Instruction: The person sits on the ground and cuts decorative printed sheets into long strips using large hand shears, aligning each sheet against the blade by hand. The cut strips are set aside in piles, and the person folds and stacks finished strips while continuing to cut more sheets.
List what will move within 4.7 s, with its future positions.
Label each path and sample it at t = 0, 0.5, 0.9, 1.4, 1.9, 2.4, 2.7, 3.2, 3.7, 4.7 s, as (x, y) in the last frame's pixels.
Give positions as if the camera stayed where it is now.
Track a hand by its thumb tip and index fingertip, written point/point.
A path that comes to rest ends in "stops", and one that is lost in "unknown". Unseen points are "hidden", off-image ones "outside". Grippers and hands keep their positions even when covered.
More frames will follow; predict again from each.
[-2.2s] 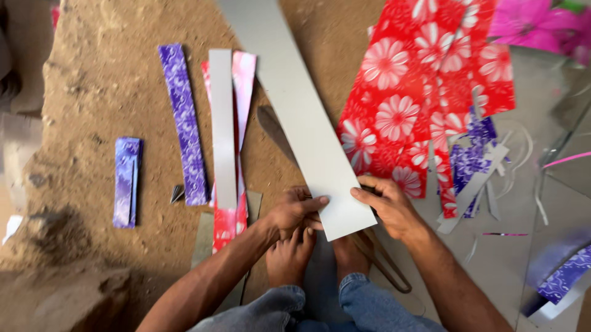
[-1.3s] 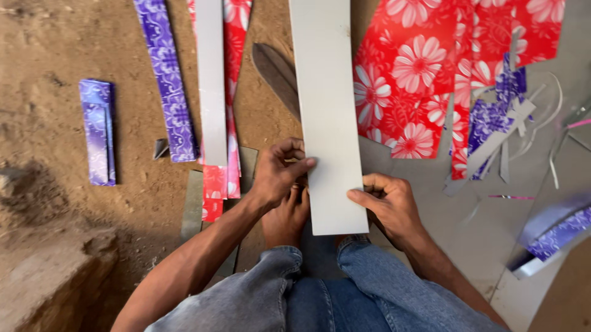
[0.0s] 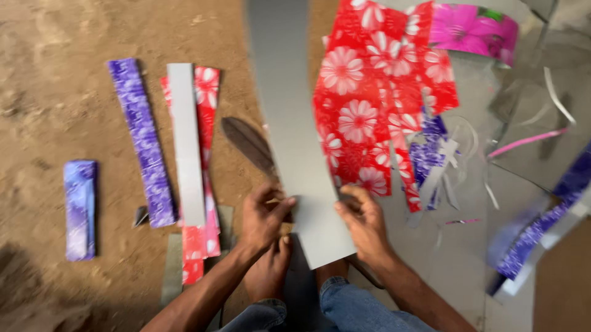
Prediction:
purple floral strip with grey back: (187, 145) (187, 145) (163, 124) (174, 166) (164, 162) (227, 176) (240, 181) (236, 165) (245, 179) (253, 162)
red floral rectangular sheet: (349, 92) (349, 92) (349, 92) (349, 92) (349, 92) (349, 99) (355, 93) (322, 124) (271, 155) (275, 158)
left hand: (295, 199)/(292, 193) (215, 151)/(187, 131) (188, 169)/(164, 151) (184, 191)/(173, 174) (195, 179)/(156, 165) (243, 201)/(214, 178) (257, 208)/(231, 183) (258, 202)/(234, 171) (277, 195)/(238, 169) (240, 179)/(250, 159)
right hand: (337, 207)/(341, 192) (402, 47)/(417, 33) (373, 147)/(382, 136) (351, 166)/(364, 149) (327, 173)/(352, 137) (328, 171)/(360, 132) (353, 152)/(369, 127) (344, 194)/(340, 177) (294, 234)/(299, 191) (289, 212)/(299, 177)

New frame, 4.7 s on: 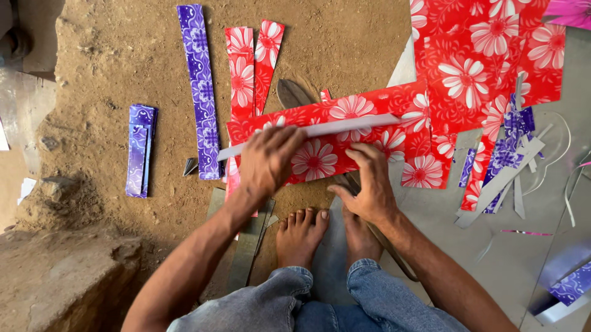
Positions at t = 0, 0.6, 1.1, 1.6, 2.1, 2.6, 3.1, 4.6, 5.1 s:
purple floral strip with grey back: (312, 132) (316, 163) (324, 166) (320, 169) (320, 170) (316, 172) (264, 143) (262, 162) (264, 166)
red floral rectangular sheet: (331, 131) (331, 132) (333, 134) (332, 134) (332, 135) (323, 135) (254, 111) (252, 127) (254, 131)
left hand: (289, 148)/(303, 128) (267, 195)/(218, 168) (260, 202)/(241, 180) (251, 196)/(238, 180) (227, 174)/(242, 169) (267, 178)/(252, 149) (206, 167)/(188, 139) (201, 187)/(184, 161) (204, 194)/(185, 169)
right hand: (333, 189)/(351, 155) (332, 182)/(336, 139) (333, 180)/(335, 151) (329, 183)/(326, 158) (328, 183)/(322, 160) (330, 185)/(325, 161) (386, 264)/(399, 256) (350, 210)/(356, 201) (352, 215)/(352, 204)

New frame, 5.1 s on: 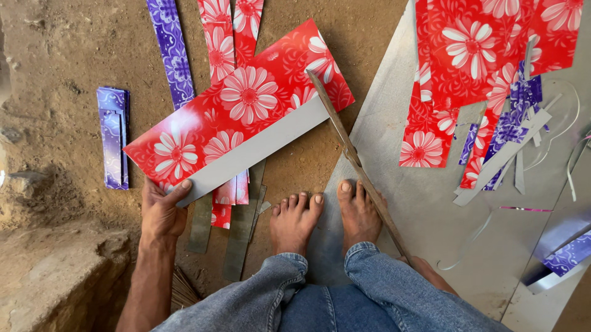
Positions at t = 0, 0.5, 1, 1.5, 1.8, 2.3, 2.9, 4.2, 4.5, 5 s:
purple floral strip with grey back: (254, 149) (253, 149) (253, 150) (262, 168) (228, 133) (389, 92) (302, 122) (292, 128) stops
red floral rectangular sheet: (240, 111) (240, 112) (242, 114) (251, 133) (190, 104) (348, 71) (328, 113) stops
large metal shears: (355, 161) (354, 161) (353, 162) (347, 154) (341, 150) (385, 204) stops
left hand: (190, 182)/(167, 157) (188, 181)/(166, 155) (190, 181)/(169, 154) (199, 197)/(180, 173) (159, 187)/(135, 158) (321, 176)/(327, 170) (308, 155)/(289, 118) (297, 173)/(271, 133) (305, 174)/(274, 134) (299, 169)/(277, 130)
right hand: (349, 197)/(348, 185) (346, 193)/(350, 183) (348, 195)/(349, 186) (366, 214)/(374, 210) (391, 252)/(408, 248) (343, 131)/(344, 128) (331, 163)/(375, 96) (322, 224)/(310, 190) (324, 221)/(312, 189) (321, 221)/(307, 189)

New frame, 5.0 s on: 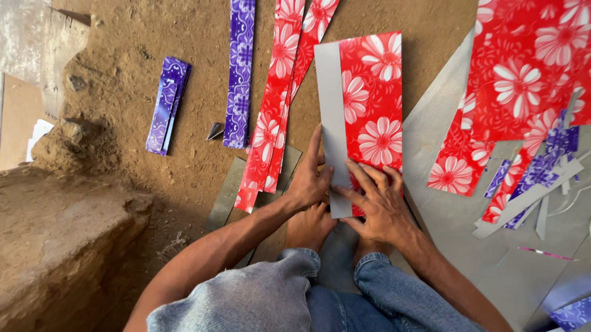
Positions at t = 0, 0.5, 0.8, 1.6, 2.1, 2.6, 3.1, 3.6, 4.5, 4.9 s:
purple floral strip with grey back: (333, 129) (335, 130) (336, 131) (334, 135) (320, 133) (312, 131) (325, 154) (324, 170) (335, 173) (335, 177)
red floral rectangular sheet: (369, 123) (371, 123) (372, 124) (370, 128) (355, 123) (347, 116) (362, 143) (359, 159) (368, 163) (370, 168)
large metal shears: (413, 207) (413, 207) (413, 207) (413, 207) (413, 207) (402, 220) (414, 242) (423, 245) (422, 253) (424, 258)
left hand: (330, 169)/(317, 128) (331, 163)/(316, 121) (332, 167)/(317, 124) (330, 167)/(317, 125) (323, 164)/(303, 122) (316, 163)/(295, 122) (326, 184)/(306, 143) (328, 203)/(312, 161) (339, 204)/(318, 161) (339, 205)/(318, 161)
right hand: (342, 222)/(336, 189) (343, 221)/(339, 188) (343, 221)/(339, 187) (342, 223)/(339, 191) (394, 232)/(420, 207) (401, 244)/(421, 228) (400, 245)/(419, 231) (401, 254)/(421, 239) (398, 252)/(419, 236) (397, 251)/(417, 236)

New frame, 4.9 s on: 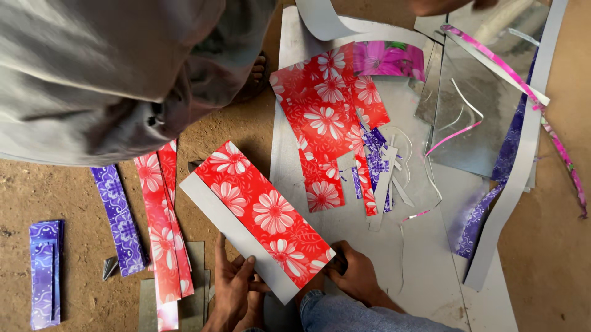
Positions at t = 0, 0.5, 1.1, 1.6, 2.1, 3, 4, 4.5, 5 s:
purple floral strip with grey back: (239, 237) (248, 238) (247, 238) (246, 238) (246, 237) (247, 232) (161, 127) (183, 138) (184, 139)
red floral rectangular sheet: (263, 215) (272, 217) (273, 218) (273, 217) (272, 217) (273, 213) (192, 107) (208, 119) (210, 120)
large metal shears: (336, 261) (337, 261) (336, 259) (336, 259) (335, 258) (335, 260) (277, 205) stops
left hand: (251, 259)/(220, 232) (257, 260)/(227, 233) (256, 261)/(226, 235) (256, 261)/(226, 233) (255, 260)/(226, 233) (255, 256)/(225, 229) (165, 138)/(120, 115) (183, 148)/(142, 125) (184, 150)/(144, 127)
right hand: (325, 270)/(333, 248) (327, 267)/(332, 247) (326, 267)/(332, 247) (325, 266)/(332, 246) (325, 268)/(332, 246) (326, 266)/(333, 246) (348, 288)/(345, 279) (349, 296)/(344, 277) (342, 283)/(344, 281)

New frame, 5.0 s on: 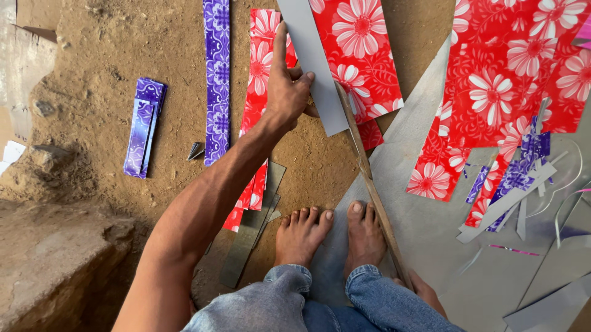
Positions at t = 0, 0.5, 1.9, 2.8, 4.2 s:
purple floral strip with grey back: (313, 60) (316, 75) (321, 92) (320, 99) (263, 91)
red floral rectangular sheet: (355, 48) (359, 67) (369, 101) (369, 101) (398, 121)
large metal shears: (366, 173) (366, 174) (365, 172) (365, 160) (373, 181)
left hand: (308, 73)/(277, 25) (319, 108)/(289, 60) (322, 116)/(295, 78) (325, 121)/(295, 84) (294, 163)/(274, 128)
right hand: (394, 280)/(395, 276) (394, 280)/(402, 261) (392, 278)/(397, 280) (393, 247)/(398, 250) (431, 157)/(432, 149)

